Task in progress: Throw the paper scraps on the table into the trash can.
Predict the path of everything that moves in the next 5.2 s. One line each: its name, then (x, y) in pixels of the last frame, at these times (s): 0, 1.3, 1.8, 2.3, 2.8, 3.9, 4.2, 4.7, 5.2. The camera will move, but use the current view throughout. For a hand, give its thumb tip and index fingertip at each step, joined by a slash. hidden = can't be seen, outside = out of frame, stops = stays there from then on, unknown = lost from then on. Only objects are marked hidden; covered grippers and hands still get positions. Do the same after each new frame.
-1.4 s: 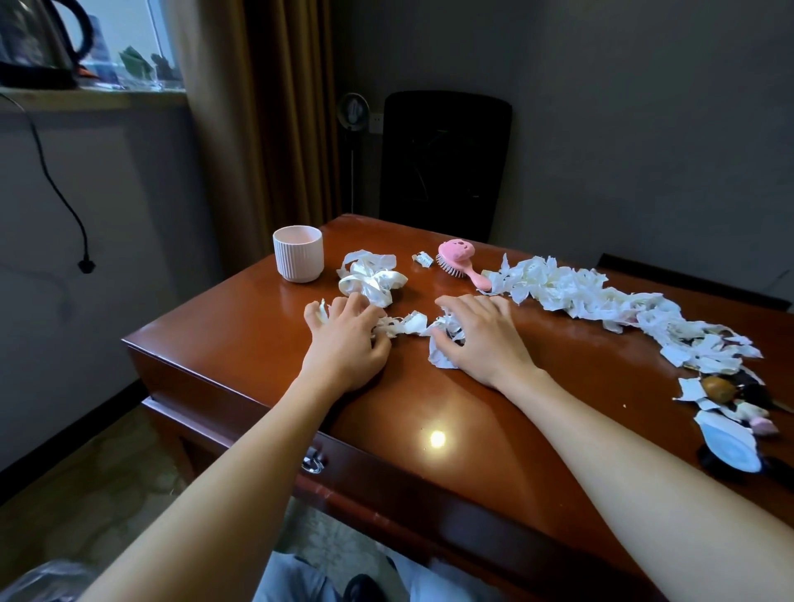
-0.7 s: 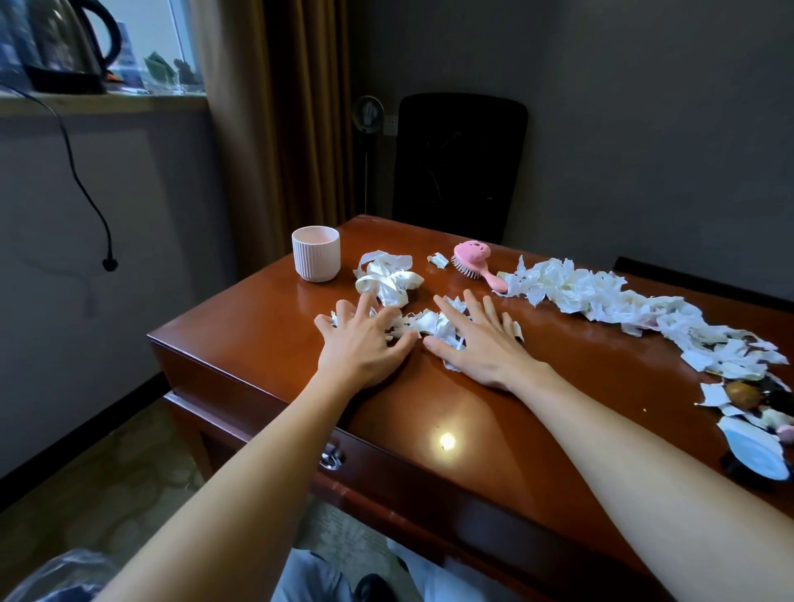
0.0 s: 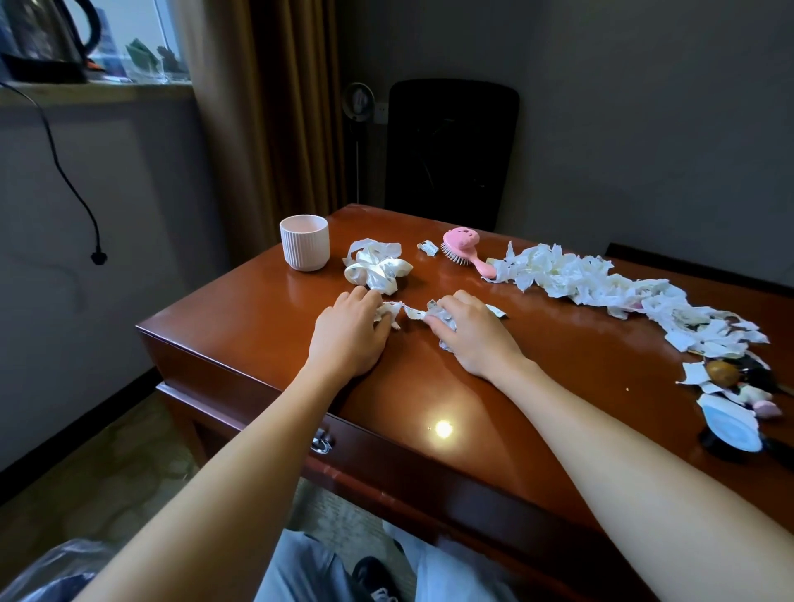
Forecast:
bunch of white paper scraps: (387, 312) (381, 312) (338, 330) (168, 372) (30, 469) outside outside outside outside
bunch of white paper scraps: (439, 318) (473, 318) (416, 326) (255, 344) (117, 429) (66, 575) outside outside outside
left hand: (392, 309)/(379, 308) (392, 313)/(374, 323) (345, 339)/(330, 347) (146, 379)/(123, 400) outside outside outside outside outside
right hand: (430, 316)/(441, 319) (480, 315)/(488, 314) (412, 325)/(421, 326) (219, 350)/(231, 352) (44, 456)/(62, 456) outside outside outside outside

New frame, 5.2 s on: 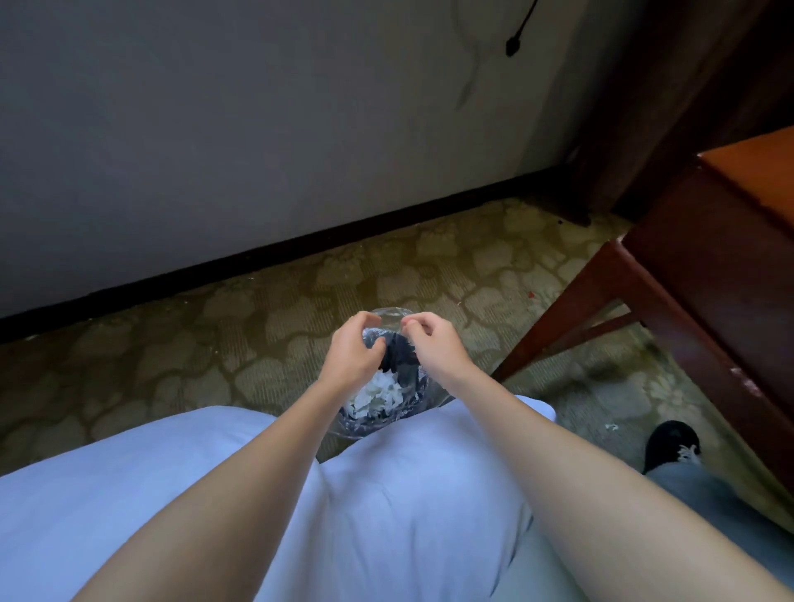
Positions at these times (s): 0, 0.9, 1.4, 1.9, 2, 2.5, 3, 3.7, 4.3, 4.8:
left hand: (382, 336)/(379, 320) (492, 307)/(492, 274) (764, 307)/(772, 260) outside outside outside outside outside outside outside
right hand: (412, 322)/(402, 321) (576, 305)/(553, 285) outside outside outside outside outside outside outside outside

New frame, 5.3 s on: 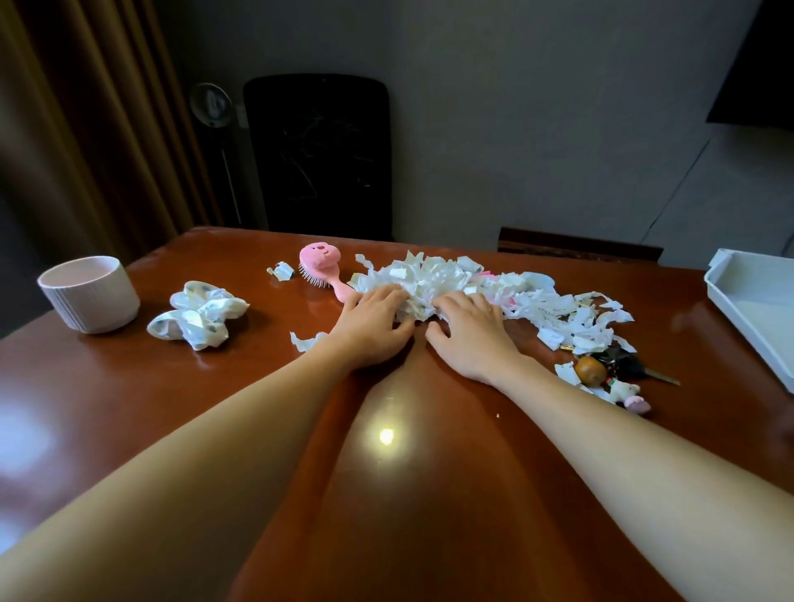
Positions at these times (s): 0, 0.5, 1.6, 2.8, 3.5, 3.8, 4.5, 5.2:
large bunch of white paper scraps: (422, 285) (404, 306) (387, 326) (380, 335) (389, 339) (388, 341) (392, 344) (358, 340)
left hand: (409, 315)/(408, 294) (390, 350)/(388, 327) (366, 348)/(355, 324) (365, 345)/(356, 313) (364, 345)/(354, 308) (362, 345)/(344, 326) (356, 347)/(351, 332) (320, 345)/(308, 343)
right hand: (431, 317)/(431, 300) (416, 349)/(409, 332) (404, 340)/(411, 316) (391, 353)/(402, 329) (405, 353)/(410, 330) (407, 349)/(414, 329) (401, 355)/(409, 335) (363, 349)/(370, 324)

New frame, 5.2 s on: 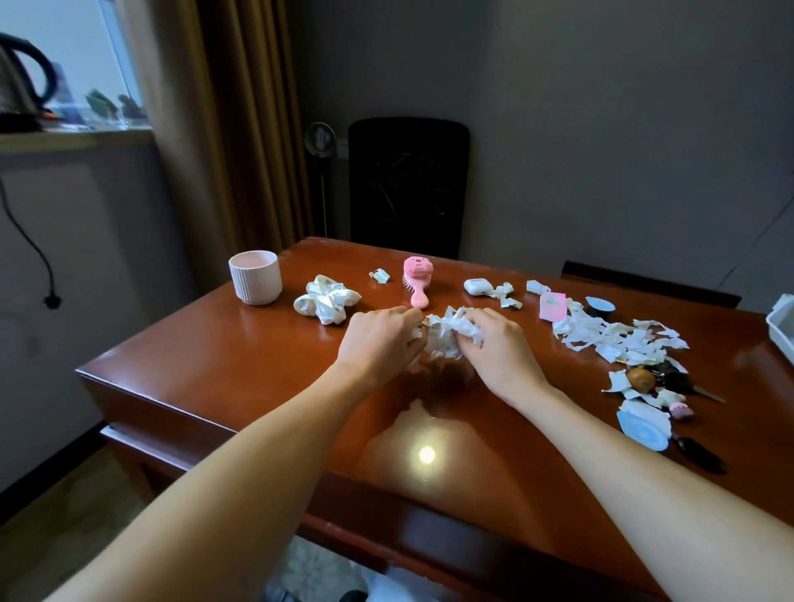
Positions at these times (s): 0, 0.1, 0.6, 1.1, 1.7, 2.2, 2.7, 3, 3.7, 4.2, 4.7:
large bunch of white paper scraps: (443, 331) (436, 328) (351, 328) (201, 356) outside outside outside outside outside outside outside
left hand: (425, 324)/(414, 323) (414, 320)/(401, 322) (324, 324)/(314, 320) (158, 355)/(147, 363) outside outside outside outside outside outside outside
right hand: (454, 332)/(459, 316) (446, 330)/(450, 318) (360, 329)/(367, 318) (206, 352)/(220, 335) outside/(0, 429) outside outside outside outside outside outside

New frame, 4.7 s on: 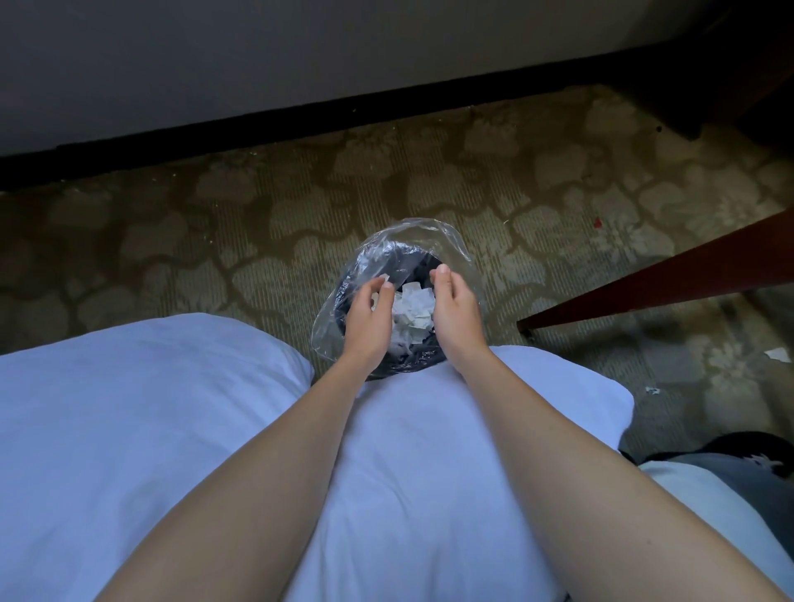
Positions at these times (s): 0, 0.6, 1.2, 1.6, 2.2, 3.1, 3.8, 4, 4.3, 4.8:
left hand: (388, 284)/(388, 279) (407, 295)/(404, 278) (505, 327)/(493, 284) (769, 432)/(739, 349) unknown
right hand: (443, 269)/(424, 280) (458, 282)/(444, 283) (625, 355)/(608, 324) outside unknown

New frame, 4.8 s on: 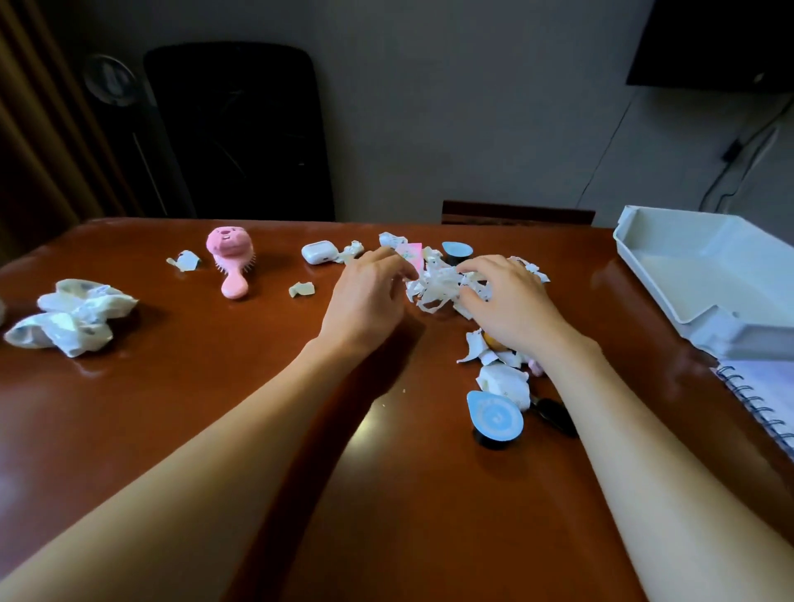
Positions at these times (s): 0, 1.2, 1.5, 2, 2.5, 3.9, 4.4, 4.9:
bunch of white paper scraps: (432, 284) (444, 286) (454, 284) (449, 288) (439, 290) (398, 321) (403, 327) (409, 332)
bunch of white paper scraps: (478, 285) (484, 296) (490, 291) (488, 288) (484, 297) (449, 323) (460, 327) (468, 324)
pink packet: (412, 257) (412, 257) (412, 257) (412, 257) (416, 264) (402, 276) stops
left hand: (397, 278)/(415, 275) (452, 301)/(448, 266) (457, 307)/(459, 270) (450, 303)/(449, 270) (439, 302)/(439, 262) (396, 325)/(399, 305) (418, 336)/(421, 297) (431, 333)/(423, 309)
right hand: (463, 286)/(456, 265) (499, 271)/(498, 256) (491, 285)/(495, 262) (492, 281)/(494, 269) (494, 282)/(482, 275) (462, 301)/(437, 301) (455, 335)/(437, 295) (481, 324)/(445, 308)

